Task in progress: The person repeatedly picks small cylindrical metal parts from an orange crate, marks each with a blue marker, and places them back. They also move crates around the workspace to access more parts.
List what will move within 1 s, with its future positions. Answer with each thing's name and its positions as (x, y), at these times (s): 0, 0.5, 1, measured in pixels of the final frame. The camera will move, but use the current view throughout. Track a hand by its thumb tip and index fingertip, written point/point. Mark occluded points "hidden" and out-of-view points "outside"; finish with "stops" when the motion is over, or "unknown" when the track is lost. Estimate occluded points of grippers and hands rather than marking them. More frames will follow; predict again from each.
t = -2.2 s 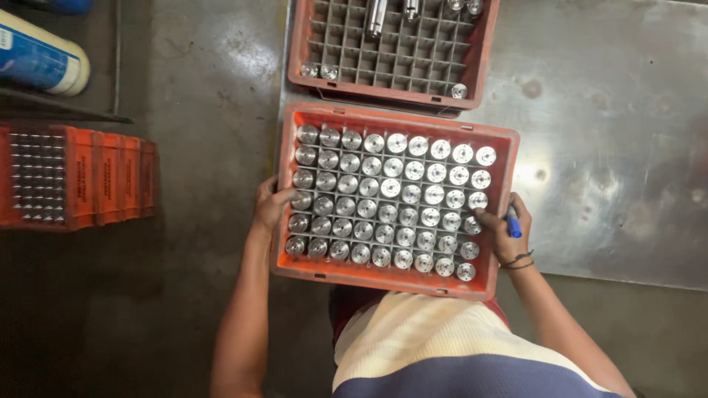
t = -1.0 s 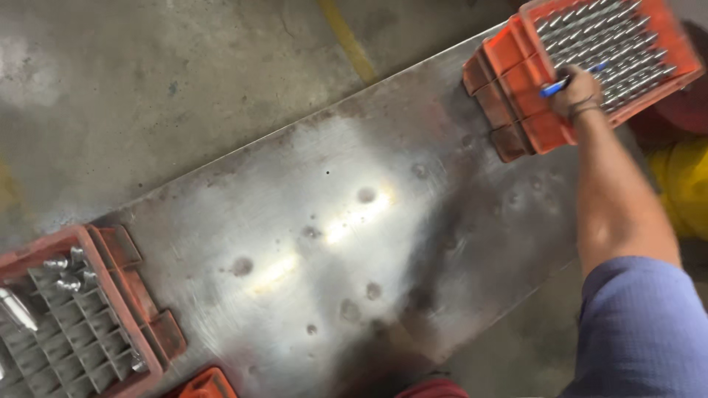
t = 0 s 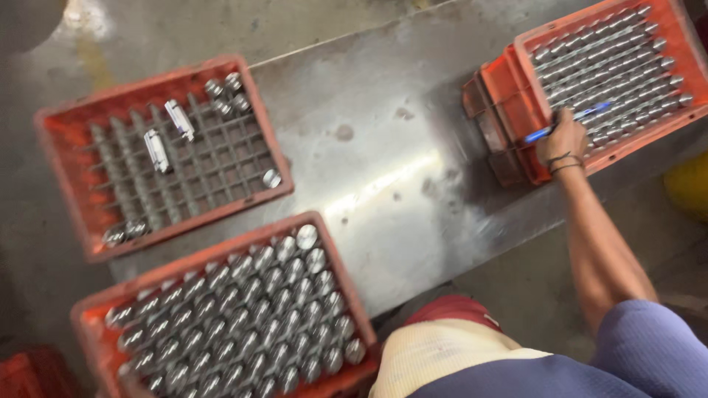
blue marker pen: (566, 122) (449, 216) (456, 265)
orange crate of metal parts: (227, 321) (267, 264) (247, 263)
stack of orange crates of metal parts: (597, 86) (497, 178) (456, 208)
left hand: (143, 344)/(133, 368) (168, 303)/(154, 316) (150, 311)/(134, 321)
right hand: (549, 130)/(554, 116) (431, 214)/(435, 204) (433, 261)/(436, 259)

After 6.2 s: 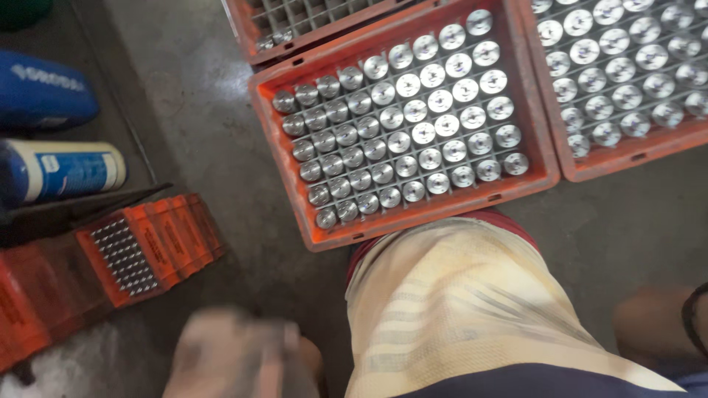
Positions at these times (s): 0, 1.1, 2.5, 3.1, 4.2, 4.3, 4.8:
blue marker pen: hidden (461, 237) (448, 218) (419, 233) (441, 204) (440, 203) (465, 196)
cylindrical metal part: hidden hidden (271, 186) (347, 192) (321, 190) hidden hidden
left hand: (304, 305)/(275, 298) (319, 196)/(335, 183) (319, 204)/(297, 188) (335, 180)/(341, 164) (342, 195)/(320, 180) (347, 192)/(324, 180) (307, 196)/(309, 176)
right hand: outside (431, 224)/(428, 211) (417, 212)/(415, 196) (386, 235)/(382, 223) (413, 196)/(410, 182) (412, 195)/(409, 180) (432, 187)/(427, 176)

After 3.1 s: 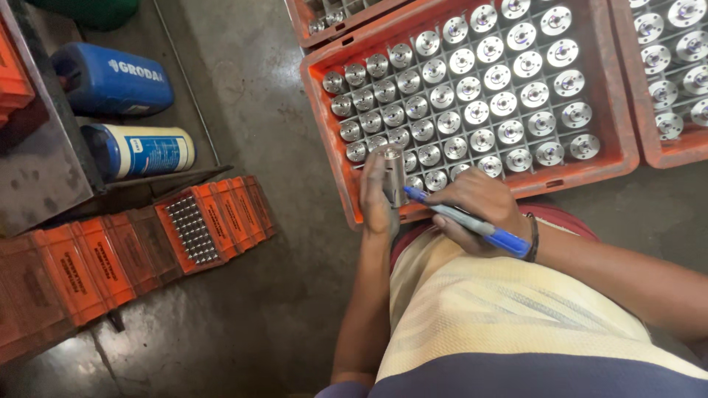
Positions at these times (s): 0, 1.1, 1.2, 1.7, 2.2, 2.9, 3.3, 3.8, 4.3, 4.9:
blue marker pen: (467, 221) (492, 192) (492, 191) (521, 183) (458, 236) (489, 207) (498, 205) (473, 219) (498, 202) (475, 225)
cylindrical metal part: (393, 177) (367, 175) hidden hidden hidden hidden hidden hidden hidden hidden
cylindrical metal part: hidden hidden hidden (358, 174) (395, 173) (374, 179) hidden hidden hidden hidden
cylindrical metal part: hidden hidden hidden hidden hidden hidden (371, 156) (408, 165) (387, 166) hidden
left hand: (382, 164)/(388, 149) (388, 180)/(367, 164) (393, 177)/(371, 165) (353, 178)/(356, 159) (373, 153)/(402, 144) (385, 181)/(371, 162) (382, 160)/(378, 141) (396, 143)/(409, 134) (399, 168)/(387, 153) (386, 134)/(412, 127)
right hand: (431, 221)/(427, 209) (463, 183)/(460, 167) (462, 181)/(459, 165) (484, 172)/(479, 161) (438, 222)/(431, 211) (462, 200)/(455, 184) (463, 199)/(458, 184) (449, 217)/(442, 201) (470, 192)/(467, 177) (457, 212)/(452, 196)

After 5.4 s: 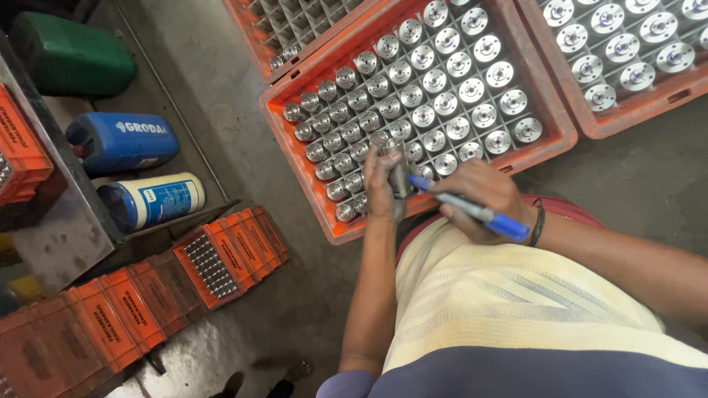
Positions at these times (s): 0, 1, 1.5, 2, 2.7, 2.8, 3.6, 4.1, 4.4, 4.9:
blue marker pen: (468, 208) (502, 182) (506, 188) (479, 203) (508, 186) (510, 185) (504, 200) (569, 164) (566, 162) (484, 201)
cylindrical metal part: hidden (389, 157) (383, 150) (413, 157) (407, 156) hidden hidden hidden hidden hidden
cylindrical metal part: hidden hidden hidden hidden hidden hidden (429, 144) (459, 151) (433, 150) (421, 146)
left hand: (393, 155)/(392, 136) (412, 155)/(389, 151) (376, 143)/(376, 132) (402, 137)/(409, 126) (431, 156)/(405, 141) (428, 159)/(405, 142) (416, 121)/(418, 116) (469, 147)/(438, 134) (441, 157)/(435, 132) (401, 130)/(418, 119)
right hand: (439, 208)/(431, 195) (477, 175)/(470, 161) (473, 184)/(468, 170) (455, 206)/(448, 190) (482, 179)/(479, 164) (485, 178)/(481, 162) (483, 193)/(478, 176) (543, 149)/(536, 133) (539, 147)/(533, 132) (461, 198)/(456, 185)

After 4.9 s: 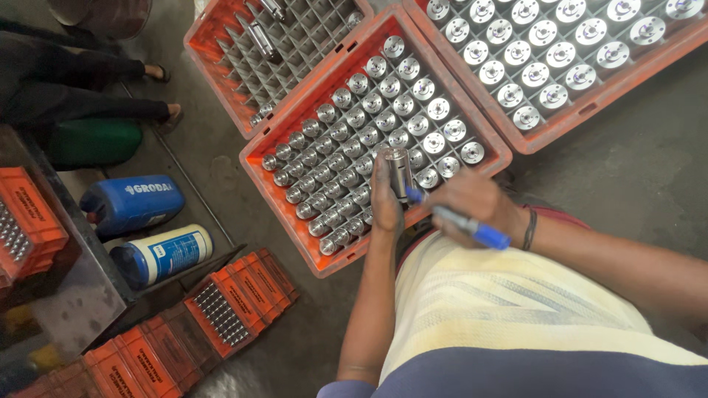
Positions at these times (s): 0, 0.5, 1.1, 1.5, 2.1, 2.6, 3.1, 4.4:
blue marker pen: (458, 219) (459, 230) (491, 194) (463, 220) (465, 220) (491, 193) (466, 216) (496, 192)
cylindrical metal part: hidden hidden hidden hidden hidden (404, 178) (402, 157) hidden
left hand: (378, 162)/(394, 149) (393, 169)/(394, 163) (424, 163)/(399, 158) (382, 143)/(403, 137) (402, 151)/(406, 146) (428, 176)/(407, 176) (386, 147)/(399, 134) (417, 199)/(393, 194)
right hand: (437, 218)/(430, 207) (442, 223)/(433, 210) (465, 189)/(459, 175) (446, 213)/(439, 197) (447, 212)/(441, 199) (464, 186)/(461, 171) (449, 206)/(442, 193) (471, 186)/(464, 174)

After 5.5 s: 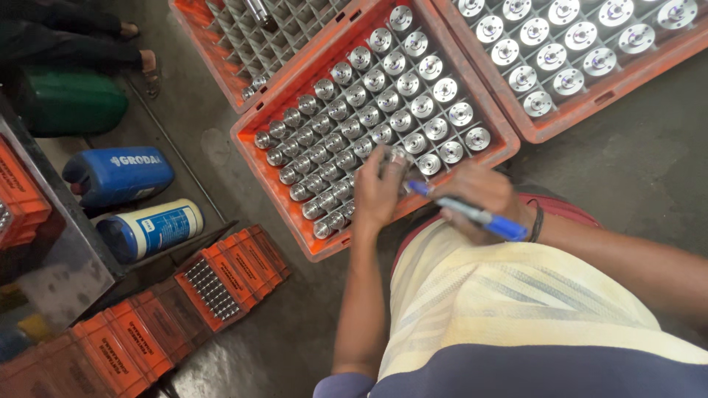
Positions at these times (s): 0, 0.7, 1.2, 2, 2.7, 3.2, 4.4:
blue marker pen: (466, 210) (478, 186) (451, 218) (457, 207) (449, 218) (443, 221) (451, 188)
cylindrical metal part: hidden (370, 190) (375, 175) (385, 175) hidden hidden hidden
cylindrical metal part: hidden hidden hidden hidden (356, 192) (380, 183) (387, 199)
left hand: (396, 161)/(400, 153) (398, 189)/(377, 184) (359, 155)/(378, 148) (383, 169)/(388, 166) (341, 189)/(355, 170) (371, 167)/(372, 155) (347, 185)/(360, 213)
right hand: (443, 207)/(438, 194) (452, 181)/(447, 168) (433, 211)/(424, 198) (435, 208)/(426, 195) (427, 215)/(419, 204) (426, 219)/(414, 207) (430, 189)/(420, 177)

